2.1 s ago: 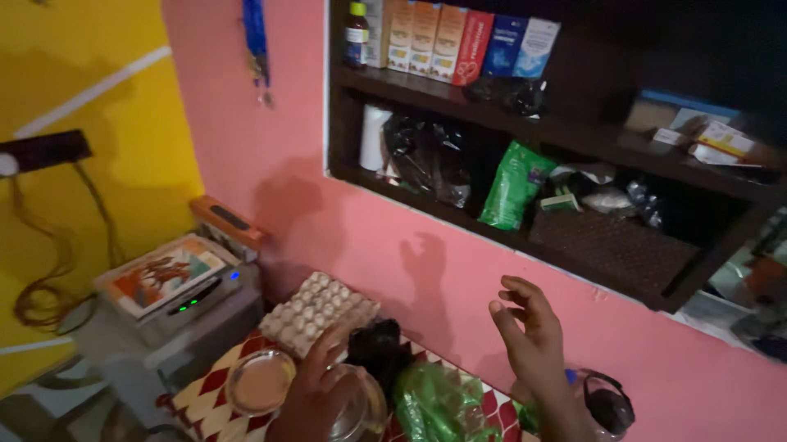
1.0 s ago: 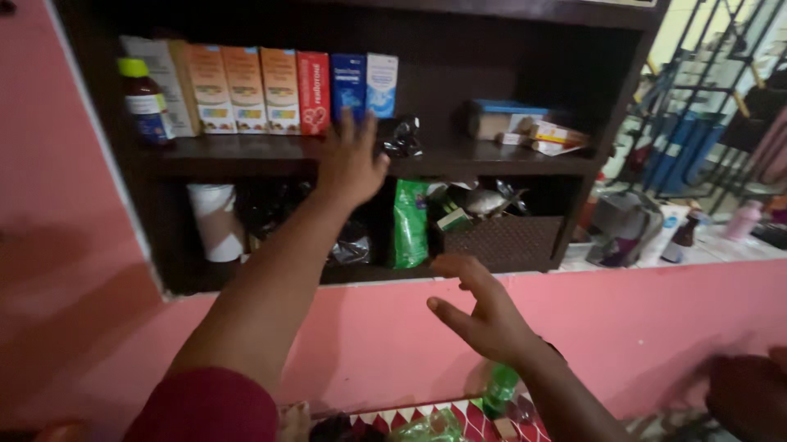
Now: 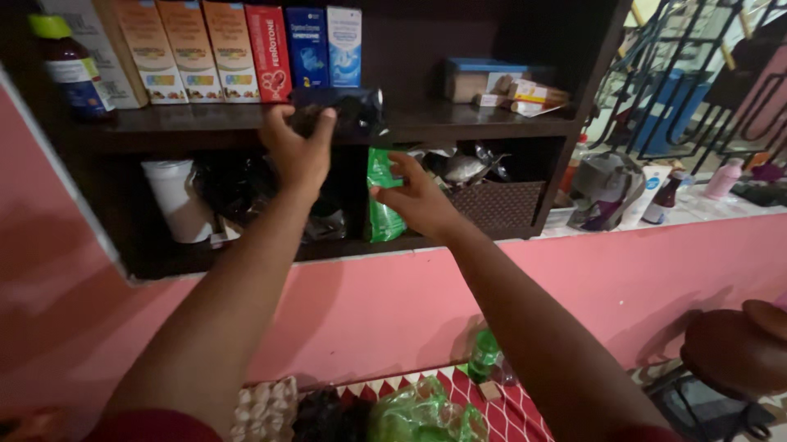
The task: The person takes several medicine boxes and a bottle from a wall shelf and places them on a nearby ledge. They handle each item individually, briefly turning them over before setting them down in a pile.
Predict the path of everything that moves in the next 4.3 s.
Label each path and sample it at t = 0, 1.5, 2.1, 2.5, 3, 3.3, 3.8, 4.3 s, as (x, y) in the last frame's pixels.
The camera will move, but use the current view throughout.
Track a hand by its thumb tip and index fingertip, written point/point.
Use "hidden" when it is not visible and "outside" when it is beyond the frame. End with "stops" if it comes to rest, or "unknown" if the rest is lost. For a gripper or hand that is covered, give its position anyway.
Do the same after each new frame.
black plastic parcel with white label: (336, 114) outside outside outside outside outside outside outside
left hand: (326, 114)/(293, 111) outside outside outside outside outside outside outside
right hand: (376, 192)/(391, 156) outside/(432, 401) outside outside outside outside outside outside

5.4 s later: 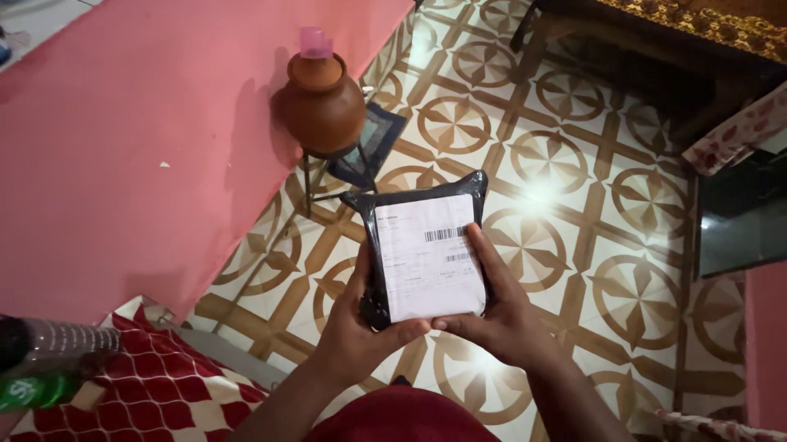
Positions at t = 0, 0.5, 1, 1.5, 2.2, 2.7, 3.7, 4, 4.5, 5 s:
black plastic parcel with white label: (425, 255) (420, 217) (394, 155) (344, 97) (320, 61) (281, 27) outside outside outside outside
left hand: (426, 323)/(384, 230) (417, 259)/(386, 188) (383, 179)/(356, 124) (331, 91)/(306, 63) (319, 38)/(301, 27) (278, 8)/(248, 2) (207, 9)/(192, 9) outside outside outside
right hand: (440, 325)/(472, 231) (432, 274)/(460, 187) (402, 198)/(427, 118) (362, 111)/(375, 57) (347, 45)/(345, 54) outside outside outside outside outside

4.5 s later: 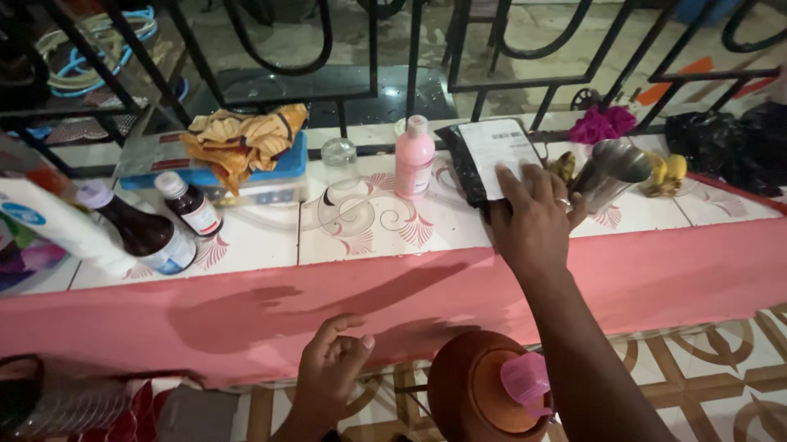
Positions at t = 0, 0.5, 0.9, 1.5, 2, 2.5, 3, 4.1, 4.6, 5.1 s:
black plastic parcel with white label: (494, 160) (514, 156) stops
left hand: (368, 343)/(365, 323) (320, 313)/(285, 281) (296, 342)/(251, 312) outside/(97, 438) outside outside outside unknown
right hand: (496, 204)/(500, 170) (466, 289)/(479, 265) (444, 296)/(450, 277) (276, 376)/(272, 344) outside outside outside unknown

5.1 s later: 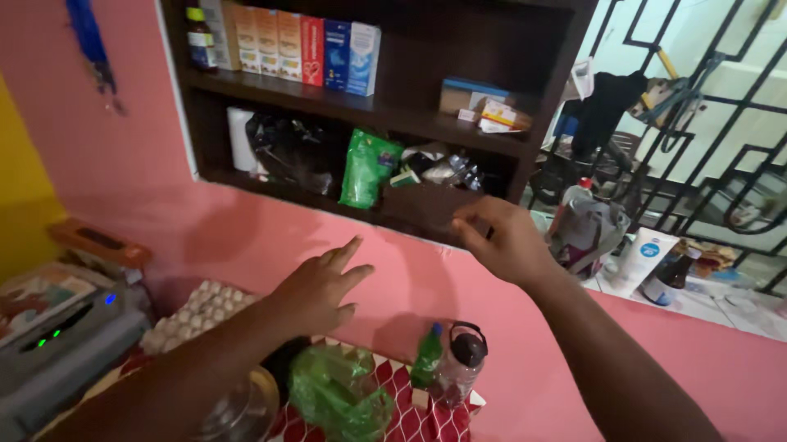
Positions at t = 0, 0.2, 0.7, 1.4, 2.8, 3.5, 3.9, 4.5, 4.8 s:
white and orange Diclogel box: (499, 114) (499, 114) (499, 114) (502, 107) (473, 209) (372, 334) (359, 353) (397, 396) outside
left hand: (350, 308)/(369, 266) (353, 259)/(370, 219) (373, 178)/(386, 138) (405, 111)/(398, 91) (382, 199)/(380, 155) (305, 310)/(318, 300) (282, 322)/(299, 312) (315, 357)/(334, 340) (380, 403)/(399, 384)
right hand: (456, 225)/(460, 217) (453, 209)/(457, 201) (429, 178)/(429, 169) (463, 114)/(479, 89) (479, 182)/(474, 183) (381, 328)/(389, 312) (362, 350)/(372, 337) (414, 399)/(421, 382) outside

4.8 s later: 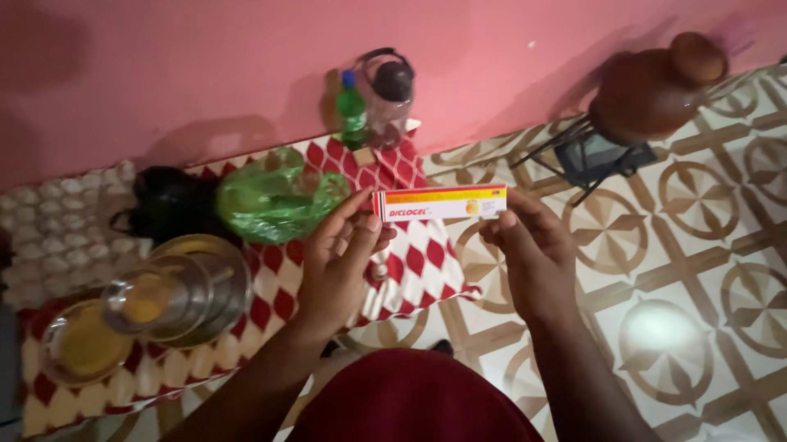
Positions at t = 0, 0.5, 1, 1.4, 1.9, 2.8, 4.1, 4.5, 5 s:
white and orange Diclogel box: (439, 204) (617, 222) (689, 171) (707, 104) (743, 32) outside outside stops
left hand: (370, 226)/(371, 192) (610, 232)/(589, 203) (663, 144)/(658, 136) (691, 65)/(685, 64) (734, 1)/(724, 0) outside outside outside outside
right hand: (507, 218)/(501, 195) (684, 257)/(687, 233) (749, 199)/(751, 182) (771, 104)/(766, 89) outside outside outside outside outside

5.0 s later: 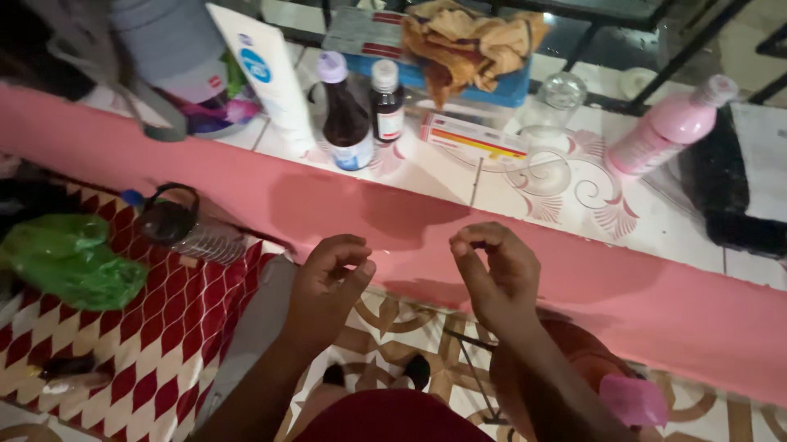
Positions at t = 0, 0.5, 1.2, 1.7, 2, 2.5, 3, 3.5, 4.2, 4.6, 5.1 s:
small white ointment tube: hidden hidden hidden hidden outside outside outside outside outside outside (195, 228)
left hand: (368, 268)/(367, 253) (234, 302)/(235, 285) (115, 347)/(123, 331) (51, 293)/(43, 277) outside outside outside outside outside outside (128, 220)/(156, 196)
right hand: (459, 247)/(462, 237) (326, 281)/(323, 272) (234, 323)/(230, 315) (171, 242)/(165, 233) outside outside outside outside outside outside (225, 241)/(221, 248)

